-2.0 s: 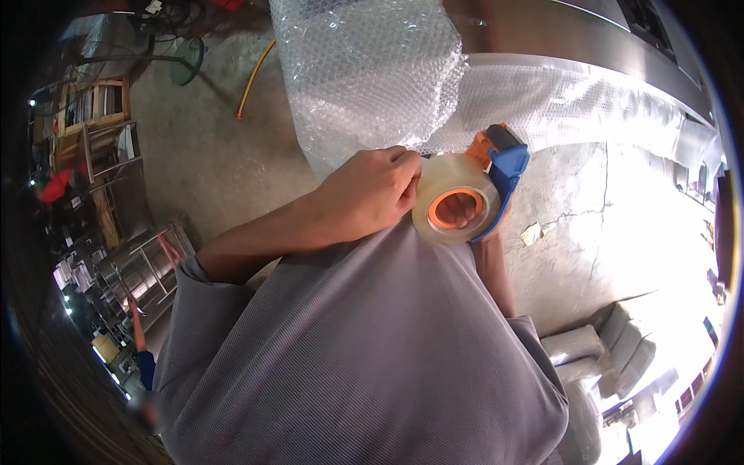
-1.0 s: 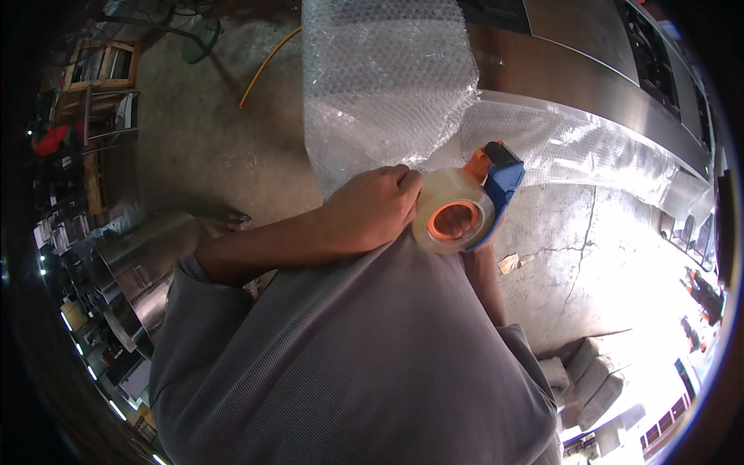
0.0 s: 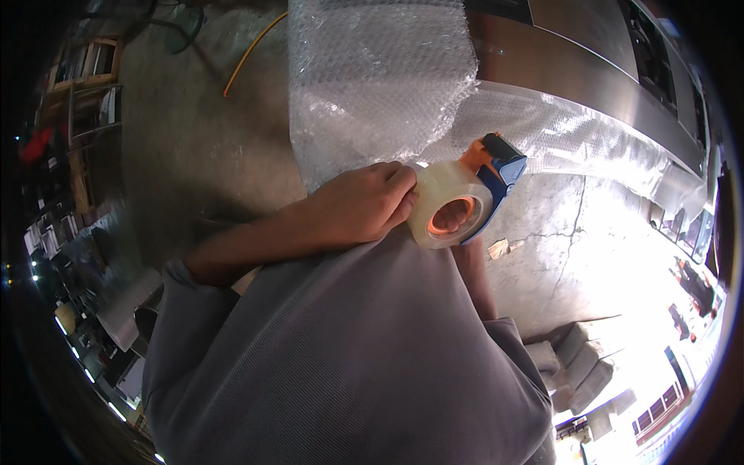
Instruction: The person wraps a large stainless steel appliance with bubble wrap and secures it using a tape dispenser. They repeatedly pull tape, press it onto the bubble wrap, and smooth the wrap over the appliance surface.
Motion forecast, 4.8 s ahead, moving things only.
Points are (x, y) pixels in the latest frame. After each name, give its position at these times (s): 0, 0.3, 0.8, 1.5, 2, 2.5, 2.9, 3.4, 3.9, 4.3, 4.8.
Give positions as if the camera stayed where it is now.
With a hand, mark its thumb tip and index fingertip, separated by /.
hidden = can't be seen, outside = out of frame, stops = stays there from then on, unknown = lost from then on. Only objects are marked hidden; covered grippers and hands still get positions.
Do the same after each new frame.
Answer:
blue and orange tape dispenser with clear tape roll: (465, 194) (464, 194) (463, 196) (463, 198) (458, 200) (451, 208) (459, 209) (458, 206) (459, 223) (477, 257) (475, 264)
left hand: (411, 201)/(403, 190) (407, 208)/(398, 196) (407, 210)/(395, 199) (405, 207)/(397, 196) (394, 210)/(390, 204) (384, 209)/(376, 206) (413, 216)/(386, 209) (399, 215)/(393, 204) (383, 215)/(379, 207) (397, 235)/(391, 228) (403, 252)/(398, 236)
right hand: (482, 192)/(462, 200) (481, 192)/(461, 201) (480, 192)/(461, 202) (477, 196)/(458, 206) (476, 199)/(457, 208) (476, 201)/(457, 209) (476, 203)/(458, 211) (476, 206)/(457, 215) (468, 214)/(452, 220) (500, 242)/(471, 251) (499, 253)/(465, 258)

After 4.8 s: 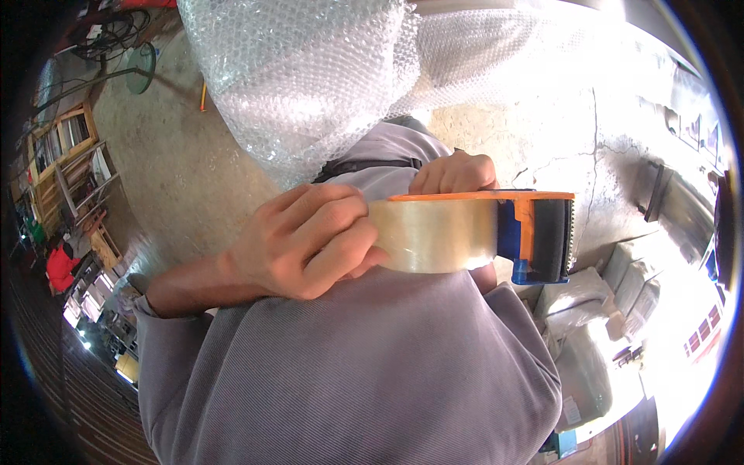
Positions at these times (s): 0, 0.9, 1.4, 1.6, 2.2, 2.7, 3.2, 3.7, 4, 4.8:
blue and orange tape dispenser with clear tape roll: (470, 234) (431, 214) (408, 214) (410, 218) (353, 222) (338, 246) (353, 234) (428, 128) (442, 113) (454, 105)
left hand: (377, 239)/(362, 225) (334, 243)/(317, 221) (305, 213)/(304, 189) (307, 225)/(314, 201) (306, 203)/(304, 174) (306, 194)/(297, 162) (310, 182)/(297, 147) (315, 143)/(309, 136) (326, 136)/(317, 137) (367, 138)/(356, 134)
right hand: (498, 214)/(462, 223) (420, 281)/(422, 183) (437, 278)/(455, 155) (430, 277)/(440, 155) (387, 281)/(459, 180) (378, 281)/(447, 196) (397, 274)/(455, 186) (393, 154)/(401, 127) (419, 145)/(423, 113) (451, 133)/(443, 96)

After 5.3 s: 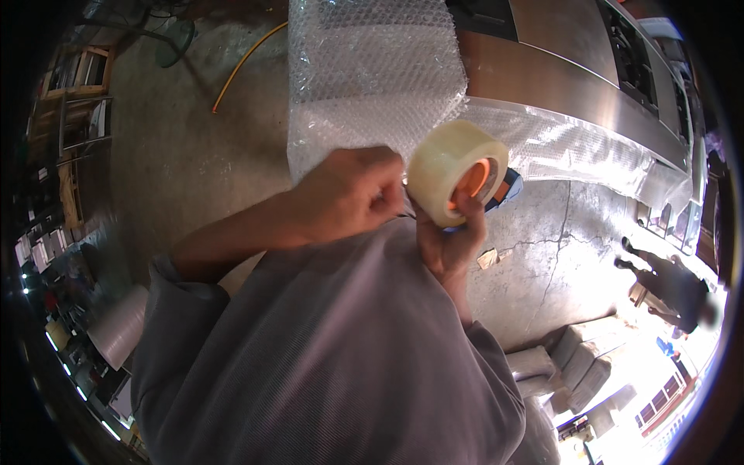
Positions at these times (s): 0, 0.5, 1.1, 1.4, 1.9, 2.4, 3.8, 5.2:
blue and orange tape dispenser with clear tape roll: (463, 174) (475, 170) (472, 165) (481, 169) (450, 164) (451, 170) (444, 163) (453, 173)
left hand: (392, 172)/(385, 173) (427, 180)/(413, 174) (421, 169)/(411, 156) (454, 198)/(460, 127) (454, 144)/(466, 105) (443, 160)/(460, 115) (404, 162)/(436, 112) (389, 144)/(391, 145)
right hand: (467, 193)/(455, 163) (476, 190)/(461, 160) (491, 184)/(473, 158) (489, 191)/(475, 166) (486, 181)/(438, 155) (485, 185)/(441, 165) (471, 177)/(426, 161) (432, 180)/(453, 168)

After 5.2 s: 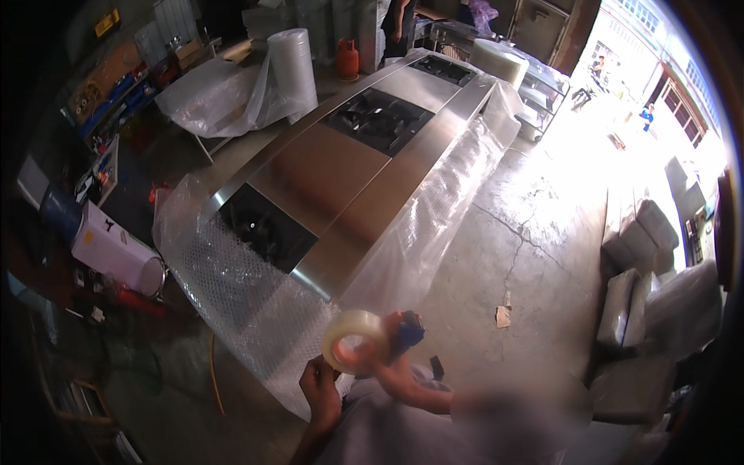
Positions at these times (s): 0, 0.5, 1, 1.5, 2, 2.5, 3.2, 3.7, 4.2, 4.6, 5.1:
blue and orange tape dispenser with clear tape roll: (370, 338) (369, 340) (365, 339) (360, 342) (362, 345) (374, 353) (369, 374) (367, 384) (371, 395) stops
left hand: (327, 360)/(330, 358) (331, 359)/(327, 360) (328, 359)/(322, 361) (374, 373)/(341, 345) (377, 362)/(340, 347) (389, 375)/(361, 350) (388, 394)/(366, 368) (382, 405)/(365, 378) (386, 405)/(372, 379) stops
right hand: (359, 356)/(366, 337) (358, 361)/(366, 338) (363, 352)/(359, 342) (361, 352)/(340, 356) (364, 370)/(343, 372) (443, 408)/(426, 385) (403, 357)/(388, 354) (395, 367)/(389, 363) (403, 370)/(394, 365) (399, 367)/(398, 362) (400, 373)/(391, 367)

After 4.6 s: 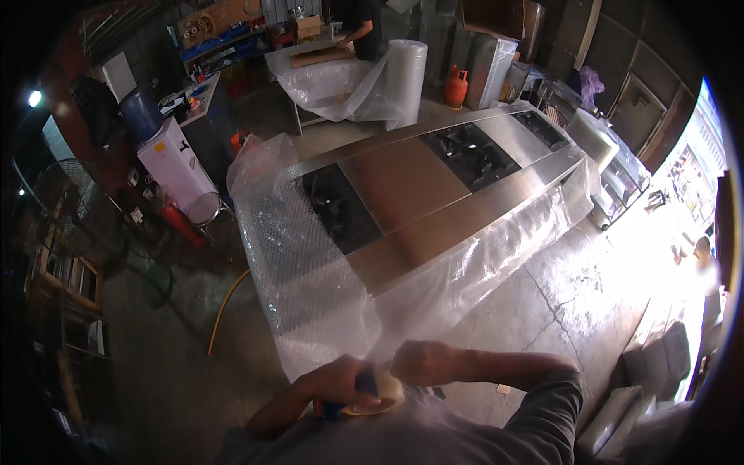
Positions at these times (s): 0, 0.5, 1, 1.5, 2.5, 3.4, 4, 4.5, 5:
blue and orange tape dispenser with clear tape roll: (369, 392) (372, 390) (377, 391) (378, 400) (380, 395) (382, 392) (386, 391) (378, 382) (377, 385)
left hand: (378, 407)/(374, 382) (381, 404)/(377, 378) (384, 408)/(378, 382) (370, 421)/(378, 385) (375, 414)/(381, 384) (378, 410)/(384, 379) (380, 410)/(386, 376) (377, 400)/(381, 374) (380, 400)/(388, 372)
right hand: (405, 374)/(407, 369) (403, 381)/(397, 372) (407, 388)/(406, 380) (413, 395)/(416, 388) (415, 394)/(414, 387) (412, 392)/(409, 380) (416, 389)/(417, 382) (408, 389)/(409, 377) (413, 389)/(408, 382)

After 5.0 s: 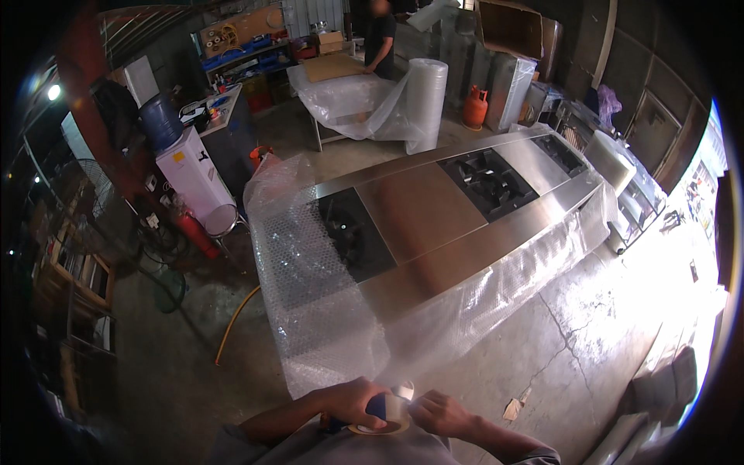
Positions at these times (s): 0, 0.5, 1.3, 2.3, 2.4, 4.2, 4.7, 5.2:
blue and orange tape dispenser with clear tape roll: (380, 413) (384, 413) (386, 412) (399, 407) (400, 408) (425, 407) stops
left hand: (381, 427)/(392, 401) (380, 432)/(393, 406) (385, 429)/(392, 406) (399, 425)/(407, 396) (401, 427)/(408, 400) (426, 426)/(437, 395) (423, 417)/(436, 389) (427, 418)/(441, 390)
right hand: (416, 418)/(412, 411) (409, 424)/(415, 413) (417, 421)/(417, 412) (425, 416)/(425, 391) (427, 420)/(427, 390) (450, 418)/(450, 405) (450, 410)/(449, 402) (449, 408)/(451, 403)

